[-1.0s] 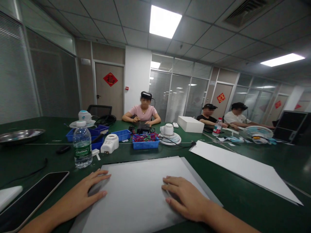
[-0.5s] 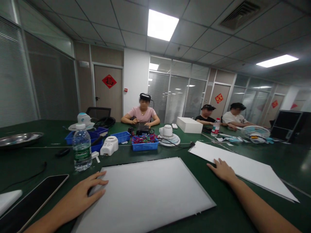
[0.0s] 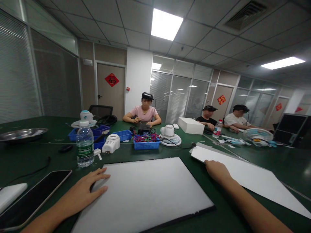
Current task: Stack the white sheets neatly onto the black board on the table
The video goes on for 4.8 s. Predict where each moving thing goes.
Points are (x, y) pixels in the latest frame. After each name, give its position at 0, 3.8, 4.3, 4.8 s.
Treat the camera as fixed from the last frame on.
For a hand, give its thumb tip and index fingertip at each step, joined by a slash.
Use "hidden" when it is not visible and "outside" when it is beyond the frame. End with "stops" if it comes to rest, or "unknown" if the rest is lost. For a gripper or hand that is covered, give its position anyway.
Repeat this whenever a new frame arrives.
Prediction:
opaque white sheet: (245, 173) (143, 194) stops
left hand: (107, 186)/(110, 175) (111, 189)/(113, 181) stops

